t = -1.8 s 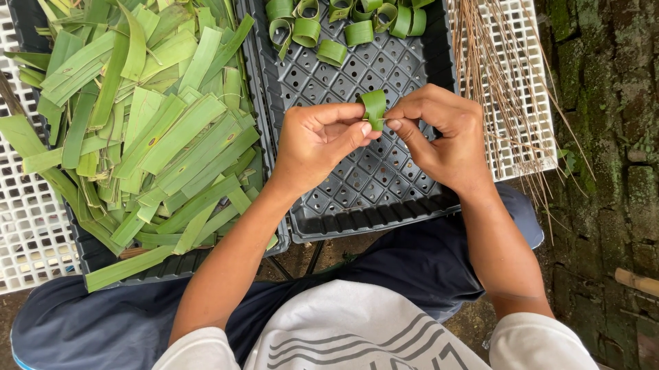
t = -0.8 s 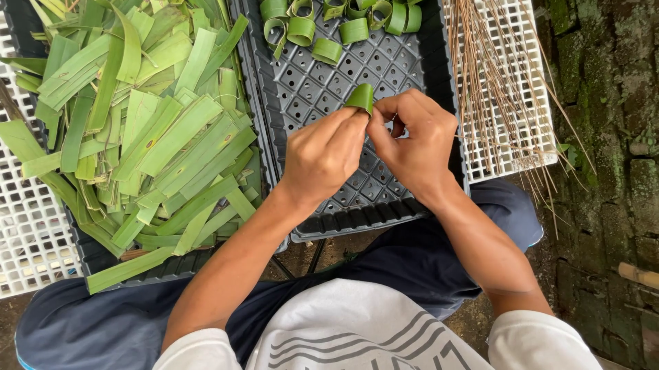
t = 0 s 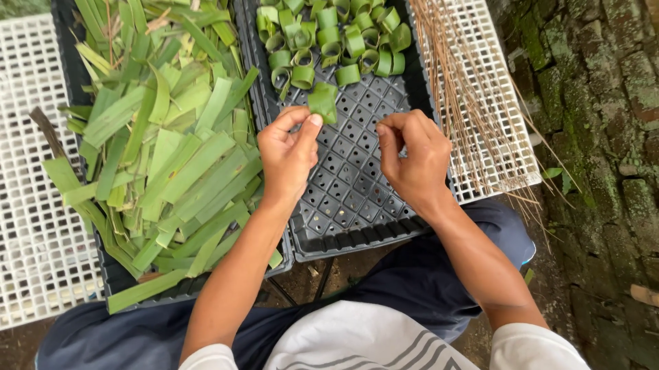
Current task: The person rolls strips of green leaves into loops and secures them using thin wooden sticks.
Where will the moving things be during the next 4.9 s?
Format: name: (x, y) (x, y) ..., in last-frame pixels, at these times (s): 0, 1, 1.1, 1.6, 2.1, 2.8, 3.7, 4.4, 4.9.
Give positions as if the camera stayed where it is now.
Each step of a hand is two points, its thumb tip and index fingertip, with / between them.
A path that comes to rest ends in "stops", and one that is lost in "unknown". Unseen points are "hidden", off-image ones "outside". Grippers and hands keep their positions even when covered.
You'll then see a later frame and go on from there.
green leaf loop: (323, 103) (369, 149) (370, 149) (338, 72) hidden hidden hidden hidden hidden
green leaf strip: hidden hidden hidden hidden hidden hidden (211, 161) (206, 147) (192, 127)
thin wooden stick: hidden hidden hidden hidden hidden (420, 128) (405, 137) (409, 135) (433, 125)
left hand: (315, 118)/(323, 117) (348, 140)/(359, 145) (349, 145)/(358, 147) (325, 75)/(330, 78) (286, 67)/(297, 50) (237, 193)/(227, 170) (188, 183)/(198, 171) (192, 165)/(190, 153) (184, 134)/(186, 128)
right hand: (388, 121)/(381, 126) (357, 155)/(362, 132) (357, 155)/(364, 132) (490, 166)/(472, 141) (503, 124)/(487, 98) (429, 134)/(416, 123) (410, 141)/(400, 135) (408, 145)/(407, 129) (434, 136)/(431, 128)

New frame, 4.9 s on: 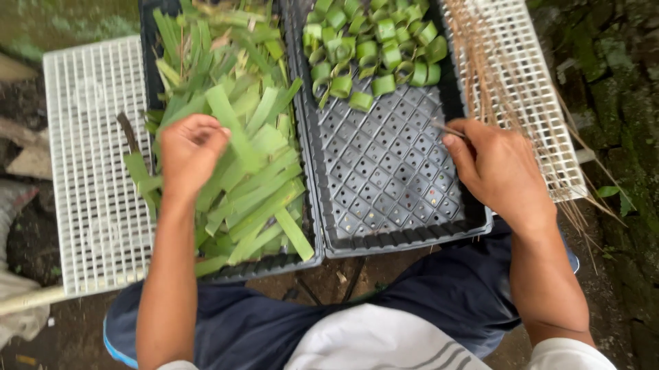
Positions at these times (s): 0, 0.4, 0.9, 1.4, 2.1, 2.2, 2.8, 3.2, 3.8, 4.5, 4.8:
green leaf strip: (233, 127) (380, 127) (398, 124) (395, 141) (397, 149) (396, 149) (407, 141) (406, 140) (406, 141) (363, 118) (373, 127)
thin wooden stick: (448, 129) hidden hidden hidden hidden hidden hidden hidden hidden (433, 131) (408, 140)
left hand: (226, 133)/(228, 128) (379, 123)/(377, 119) (392, 129)/(391, 113) (380, 126)/(392, 118) (382, 136)/(404, 137) (380, 137)/(403, 139) (384, 142)/(393, 137) (397, 145)/(401, 153) (405, 148)/(408, 153) (367, 127)/(371, 123) (386, 140)/(383, 127)
right hand: (448, 139)/(448, 133) (410, 147)/(403, 138) (401, 155)/(397, 153) (399, 147)/(396, 153) (403, 153)/(400, 163) (406, 155)/(400, 166) (407, 153)/(405, 153) (405, 155)/(404, 153) (399, 155)/(399, 153) (450, 139)/(441, 134) (416, 140)/(407, 134)

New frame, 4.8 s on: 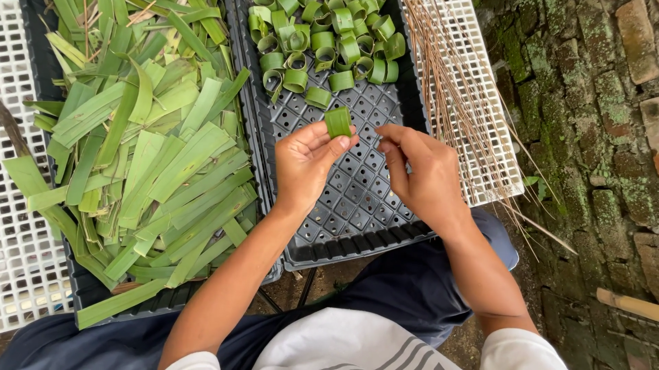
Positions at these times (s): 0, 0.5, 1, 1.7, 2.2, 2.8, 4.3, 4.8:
green leaf strip: (338, 122) (345, 127) (357, 134) (355, 139) (352, 132) (353, 135) (359, 148) (359, 152)
thin wooden stick: (377, 139) (359, 141) hidden hidden hidden (363, 143) hidden hidden
left hand: (352, 137)/(349, 123) (354, 140)/(354, 128) (353, 145)/(358, 134) (349, 144)/(359, 136) (348, 139)/(356, 128) (345, 140)/(352, 141) (351, 152)/(357, 156) (346, 156)/(355, 161)
right hand: (386, 138)/(377, 132) (364, 141)/(362, 144) (370, 149)/(365, 154) (367, 149)/(362, 151) (364, 144)/(362, 147) (370, 138)/(365, 144) (366, 148)/(368, 161) (363, 153)/(369, 172)

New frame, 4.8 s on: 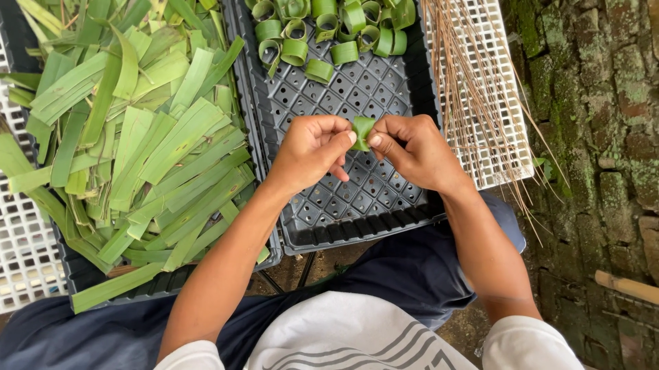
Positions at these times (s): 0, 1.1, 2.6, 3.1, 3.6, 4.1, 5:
green leaf strip: (362, 133) (360, 124) (357, 127) (362, 115) (355, 116) (359, 122) (376, 140)
left hand: (349, 137)/(358, 142) (353, 131)/(358, 126) (354, 138)/(356, 140) (356, 124)/(356, 127) (350, 124)/(350, 131) (358, 131)/(361, 133) (368, 148)/(375, 151)
right hand: (367, 133)/(374, 153) (368, 133)/(365, 135) (369, 127)/(370, 137) (373, 118)/(372, 129) (370, 123)/(367, 125) (381, 129)/(376, 133) (359, 157)/(369, 114)

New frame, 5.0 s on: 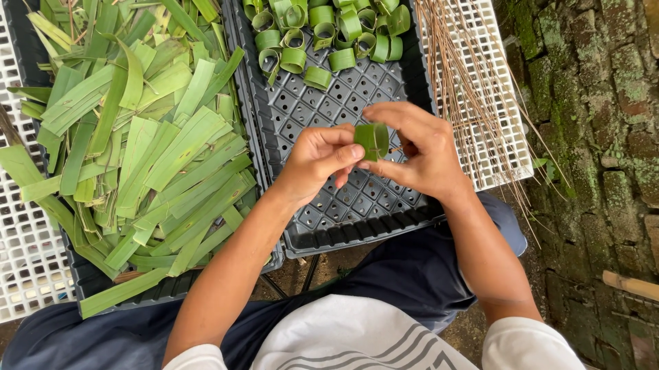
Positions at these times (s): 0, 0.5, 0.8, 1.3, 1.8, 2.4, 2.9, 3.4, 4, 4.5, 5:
green leaf strip: (371, 141) (361, 121) (359, 122) (356, 124) (370, 156) (373, 153) (375, 148) (364, 151) (366, 154) (369, 156) (326, 122)
left hand: (363, 149)/(371, 152) (359, 137)/(365, 142) (362, 139)/(365, 146) (363, 143)/(367, 148) (361, 156)/(369, 163) (360, 147)/(366, 158) (375, 154)/(371, 152) (350, 146)/(349, 161) (345, 146)/(340, 168) (350, 149)/(347, 160) (314, 124)/(308, 135)
right hand: (354, 158)/(362, 115) (366, 137)/(369, 127) (369, 135)/(368, 127) (367, 134)/(362, 132) (352, 178)/(362, 117) (346, 167)/(357, 129) (352, 154)/(356, 135) (351, 151)/(349, 136) (353, 157)/(351, 141) (352, 159)/(349, 143) (386, 174)/(369, 133)

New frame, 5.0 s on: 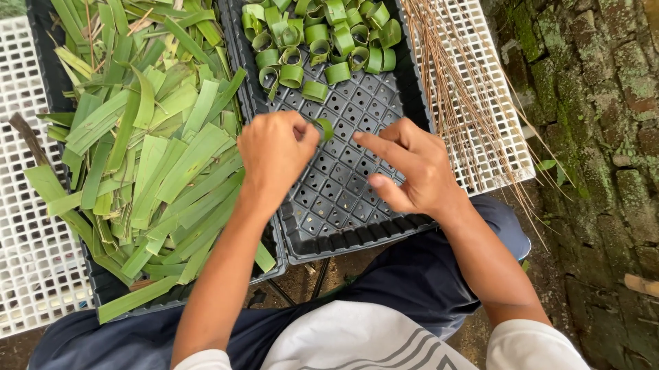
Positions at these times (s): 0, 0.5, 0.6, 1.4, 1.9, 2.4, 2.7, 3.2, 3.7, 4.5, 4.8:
thin wooden stick: hidden hidden (409, 130) (373, 128) (371, 143) (365, 148) (366, 148) (363, 150) (369, 137) (372, 158) (372, 159)
green leaf strip: (191, 162) (191, 162) (191, 162) (202, 170) (257, 146) (155, 195) (160, 205) (167, 223) stops
green leaf strip: hidden hidden hidden hidden hidden (204, 162) (215, 147) (205, 155) (179, 146) (232, 192) (232, 192)
green leaf strip: hidden hidden hidden hidden hidden hidden hidden hidden (213, 148) (212, 154) (194, 146)
left hand: (311, 132)/(306, 142) (197, 52)/(201, 57) (186, 106)/(195, 113) (197, 176)/(202, 167) (255, 154)/(255, 156) (159, 182)/(147, 177) (213, 178)/(204, 163) (187, 162)/(191, 155) (171, 154)/(173, 140) (196, 172)/(189, 159) (179, 156)/(184, 149)
right hand: (373, 175)/(358, 137) (421, 138)/(408, 119) (419, 135)/(407, 126) (384, 146)/(380, 132) (381, 153)/(379, 141) (372, 158)/(370, 148) (372, 160)/(369, 150) (371, 161)/(367, 150) (380, 156)/(370, 145) (377, 161)/(371, 157) (377, 163)/(371, 158)

